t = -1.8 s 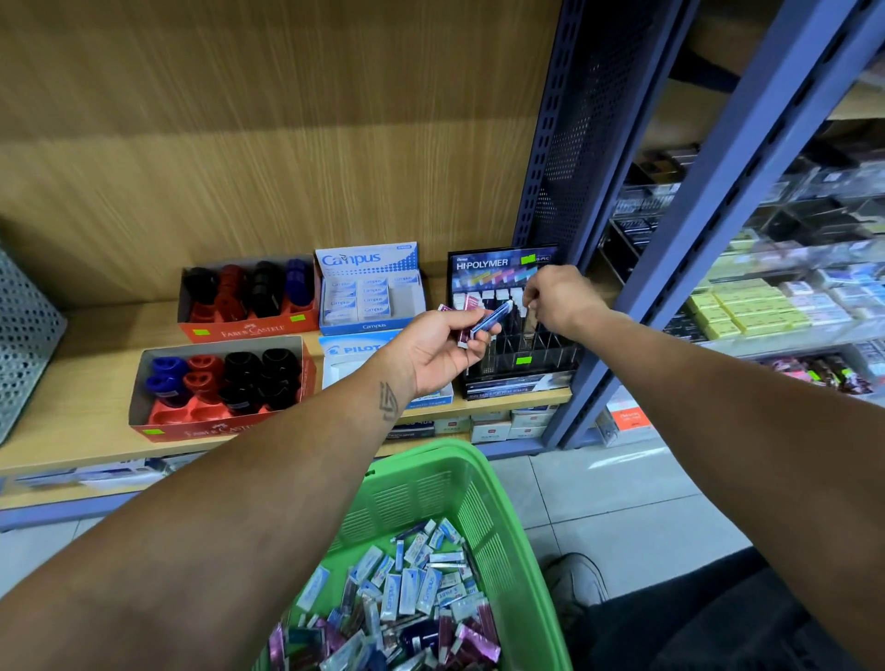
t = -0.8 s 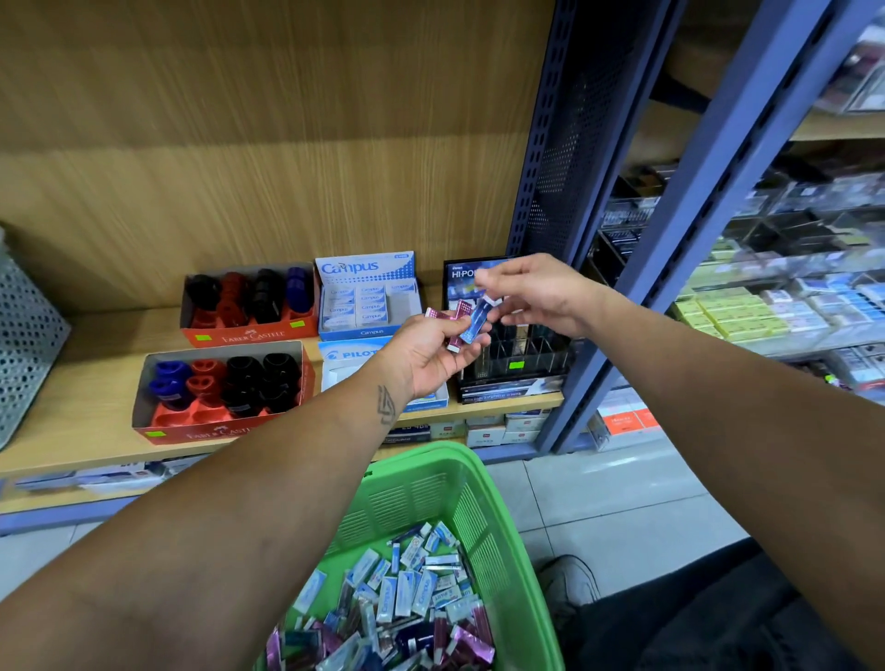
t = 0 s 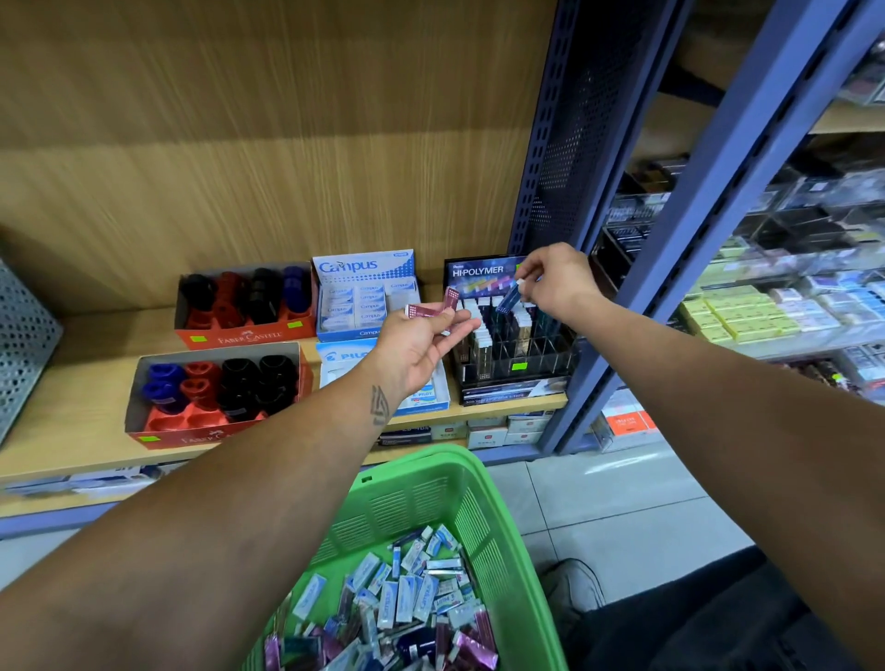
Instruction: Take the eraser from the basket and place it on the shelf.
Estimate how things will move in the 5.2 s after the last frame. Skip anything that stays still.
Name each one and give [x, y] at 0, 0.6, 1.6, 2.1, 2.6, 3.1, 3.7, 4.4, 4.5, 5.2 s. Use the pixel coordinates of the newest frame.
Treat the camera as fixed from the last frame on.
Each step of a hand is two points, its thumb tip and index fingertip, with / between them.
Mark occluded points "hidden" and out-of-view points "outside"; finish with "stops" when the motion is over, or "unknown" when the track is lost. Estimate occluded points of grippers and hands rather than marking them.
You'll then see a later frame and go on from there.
blue stick eraser: [509, 300] [497, 320] [456, 321] [452, 310] [449, 299] [446, 288] [467, 308] [470, 305] [464, 296] [507, 305]
pair of pink stick erasers: [434, 306] [444, 317] [433, 309] [434, 283] [466, 286] [523, 287] [538, 307] hidden hidden hidden
left hand: [453, 321]/[453, 313] [456, 338]/[457, 329] [450, 326]/[460, 321] [453, 296]/[453, 293] [457, 279]/[447, 287] [455, 315]/[466, 308] [464, 342]/[470, 290] [470, 327]/[470, 310] [467, 321]/[465, 305] [417, 331]/[431, 319]
right hand: [531, 286]/[522, 284] [491, 302]/[479, 296] [443, 305]/[442, 291] [444, 263]/[450, 261] [474, 289]/[471, 273] [528, 276]/[527, 270] [557, 293]/[545, 293] [559, 297]/[539, 285] [537, 279]/[526, 268] [523, 292]/[518, 292]

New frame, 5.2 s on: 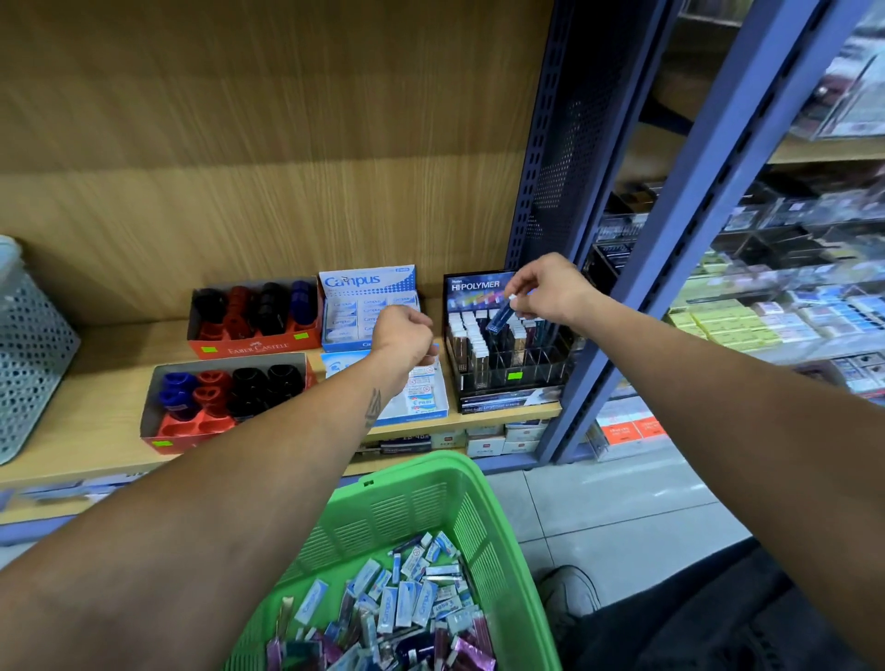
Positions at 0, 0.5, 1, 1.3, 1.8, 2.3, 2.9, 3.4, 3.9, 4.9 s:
blue stick eraser: [502, 317] [499, 345] [495, 351] [506, 298] [508, 324] [467, 324] [463, 351] stops
left hand: [418, 342]/[430, 330] [451, 372]/[468, 363] [446, 373]/[461, 362] [444, 370]/[459, 361] [433, 371]/[454, 370] [426, 370]/[444, 370] [427, 376]/[444, 375] [400, 400]/[415, 402] [346, 609]/[348, 602] [382, 604]/[380, 582]
right hand: [517, 305]/[513, 305] [506, 332]/[501, 331] [496, 348]/[491, 342] [521, 285]/[515, 286] [523, 307]/[513, 308] [479, 312]/[478, 309] [469, 339]/[463, 338] [441, 340]/[429, 343] [416, 588]/[410, 581] [411, 584]/[412, 570]

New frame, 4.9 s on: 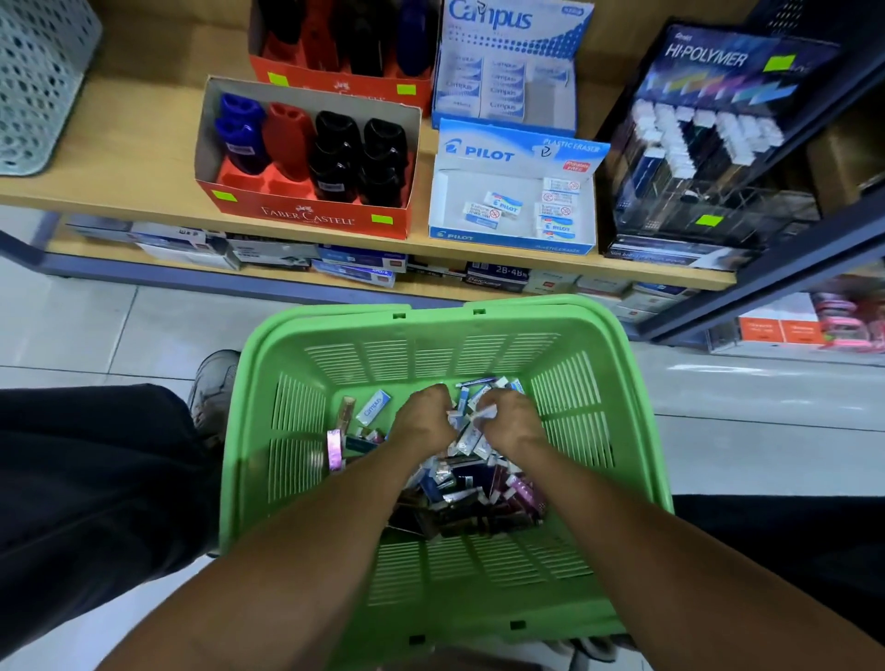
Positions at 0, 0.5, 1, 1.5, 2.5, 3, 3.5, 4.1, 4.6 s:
small bunch of white and blue erasers: [455, 418] [439, 407] [415, 403] [422, 411] [433, 373] [449, 67] [454, 67] [432, 59] [431, 55]
white and blue Pilot eraser: hidden hidden [477, 393] [471, 408] [506, 370] [562, 93] [517, 160] [454, 173] [456, 174]
white and blue Pilot eraser: hidden hidden hidden hidden hidden [517, 86] [485, 106] [473, 96] [473, 95]
left hand: [448, 431]/[446, 410] [452, 429]/[446, 414] [419, 415]/[426, 395] [425, 420]/[433, 397] [472, 378]/[460, 354] [503, 103]/[469, 51] [470, 113]/[454, 47] [457, 105]/[432, 53] [457, 105]/[435, 50]
right hand: [480, 421]/[481, 408] [450, 431]/[458, 404] [487, 402]/[488, 384] [469, 414]/[474, 394] [485, 384]/[486, 356] [537, 139]/[569, 105] [517, 187]/[525, 170] [480, 181]/[469, 172] [488, 184]/[480, 174]

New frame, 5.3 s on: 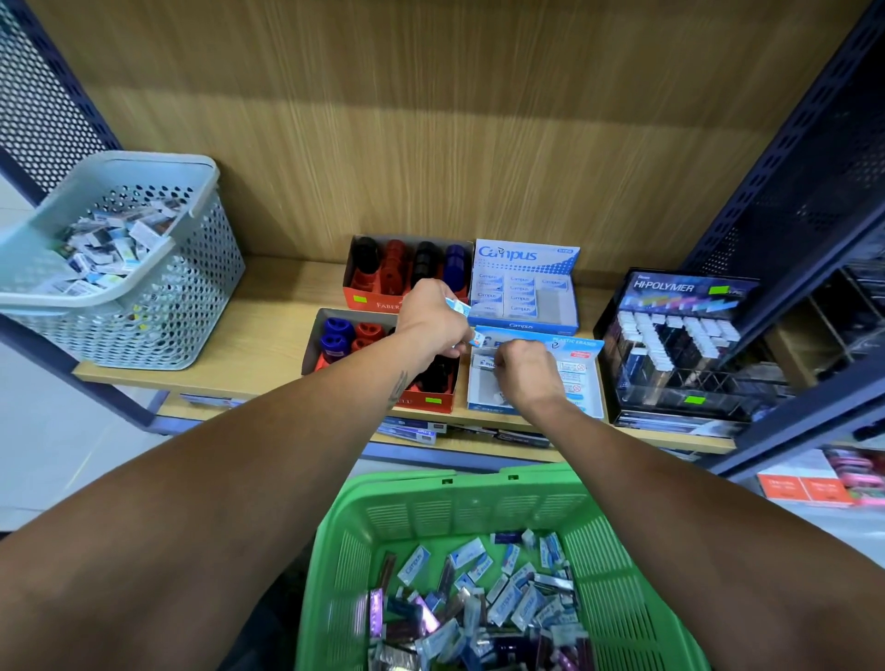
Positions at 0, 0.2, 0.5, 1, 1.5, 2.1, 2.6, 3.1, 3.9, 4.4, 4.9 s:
small bunch of white and blue erasers: [459, 310] [465, 316] [492, 376] [482, 364] [479, 358] [500, 380] [467, 337] [470, 349] [466, 333] [470, 329] [474, 335]
white and blue Pilot eraser: hidden hidden [508, 391] [501, 377] [492, 366] hidden hidden [487, 370] stops
white and blue Pilot eraser: [509, 392] [509, 392] hidden hidden hidden [527, 377] hidden hidden hidden hidden hidden
white and blue Pilot eraser: [477, 339] [481, 348] [490, 412] [492, 396] [487, 386] [495, 416] [485, 367] [516, 380] [511, 388] [500, 382] [486, 395]
left hand: [468, 339]/[457, 307] [469, 348]/[464, 314] [487, 407]/[490, 369] [486, 391]/[483, 349] [479, 380]/[477, 342] [500, 412]/[499, 372] [475, 369]/[466, 327] [479, 364]/[474, 332] [464, 348]/[465, 317] [468, 348]/[466, 313] [475, 356]/[475, 323]
right hand: [506, 367]/[501, 366] [527, 367]/[508, 358] [524, 392]/[502, 376] [512, 372]/[502, 370] [506, 369]/[503, 361] [532, 386]/[529, 369] [515, 377]/[500, 366] [510, 390]/[515, 375] [510, 370]/[499, 359] [496, 395]/[496, 379] [494, 394]/[492, 389]

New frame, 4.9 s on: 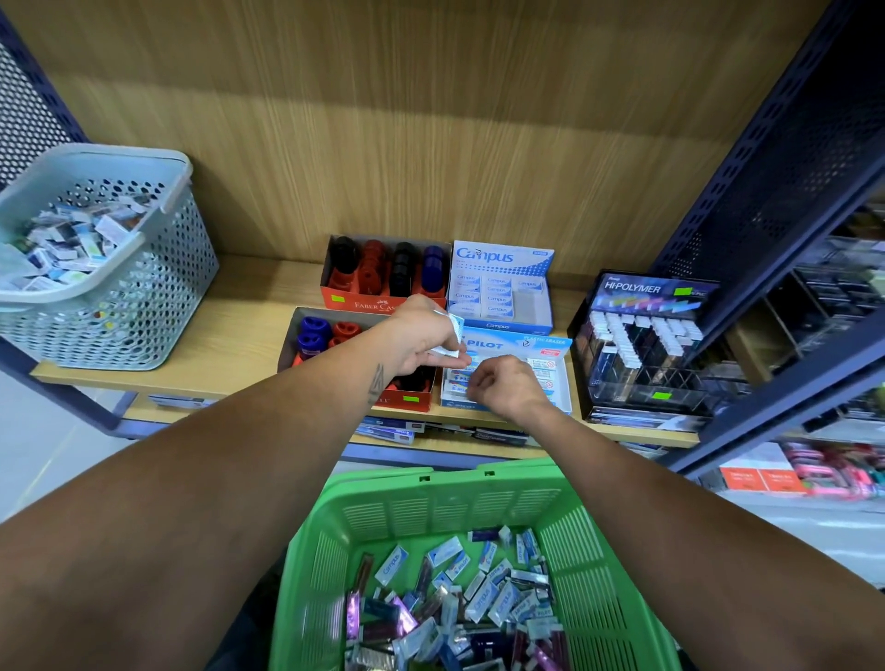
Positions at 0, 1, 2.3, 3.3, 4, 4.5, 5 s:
small bunch of white and blue erasers: [451, 333] [483, 326] hidden hidden hidden hidden hidden
left hand: [452, 354]/[452, 322] [473, 343]/[480, 342] [487, 317]/[499, 316] [493, 487]/[487, 485] [484, 604]/[477, 585] [493, 591]/[484, 577] [479, 573]/[478, 562]
right hand: [471, 392]/[469, 388] [487, 344]/[471, 303] [544, 293]/[535, 285] [508, 507]/[503, 505] [511, 600]/[501, 567] [500, 599]/[496, 555] [484, 582]/[489, 562]

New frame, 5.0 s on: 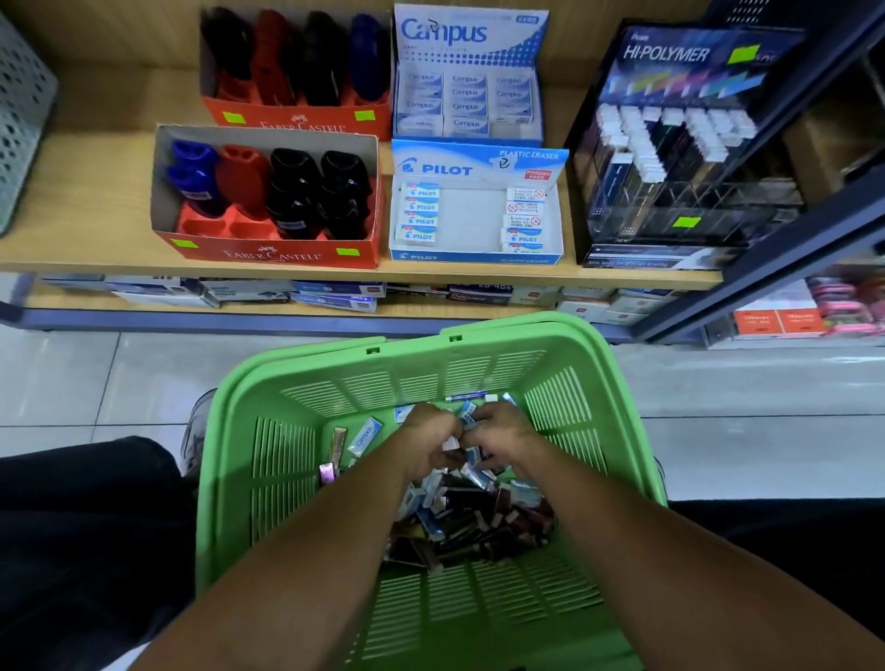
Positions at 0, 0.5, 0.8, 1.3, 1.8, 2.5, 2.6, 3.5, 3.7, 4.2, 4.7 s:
handful of blue and white erasers: [451, 444] [444, 430] [450, 437] [438, 443] [404, 316] [391, 83] [405, 65] [427, 90] [426, 92] [417, 85] [408, 89]
pale blue Campus erasers: hidden [464, 408] [466, 411] [471, 415] [472, 322] [514, 73] [543, 84] [506, 123] hidden hidden hidden
left hand: [457, 438]/[456, 427] [448, 406]/[462, 416] [449, 397]/[467, 415] [451, 390]/[465, 403] [423, 242]/[450, 297] [419, 6]/[427, 36] outside/[433, 17] [439, 27]/[443, 48] [442, 24]/[447, 50] [431, 17]/[439, 38] [422, 20]/[434, 41]
right hand: [462, 446]/[468, 426] [451, 438]/[456, 422] [476, 462]/[468, 435] [464, 481]/[461, 449] [439, 277]/[441, 274] [529, 66]/[523, 51] [527, 58]/[532, 51] [531, 114]/[542, 104] [549, 95]/[555, 83] [519, 110]/[514, 98] [507, 116]/[512, 105]

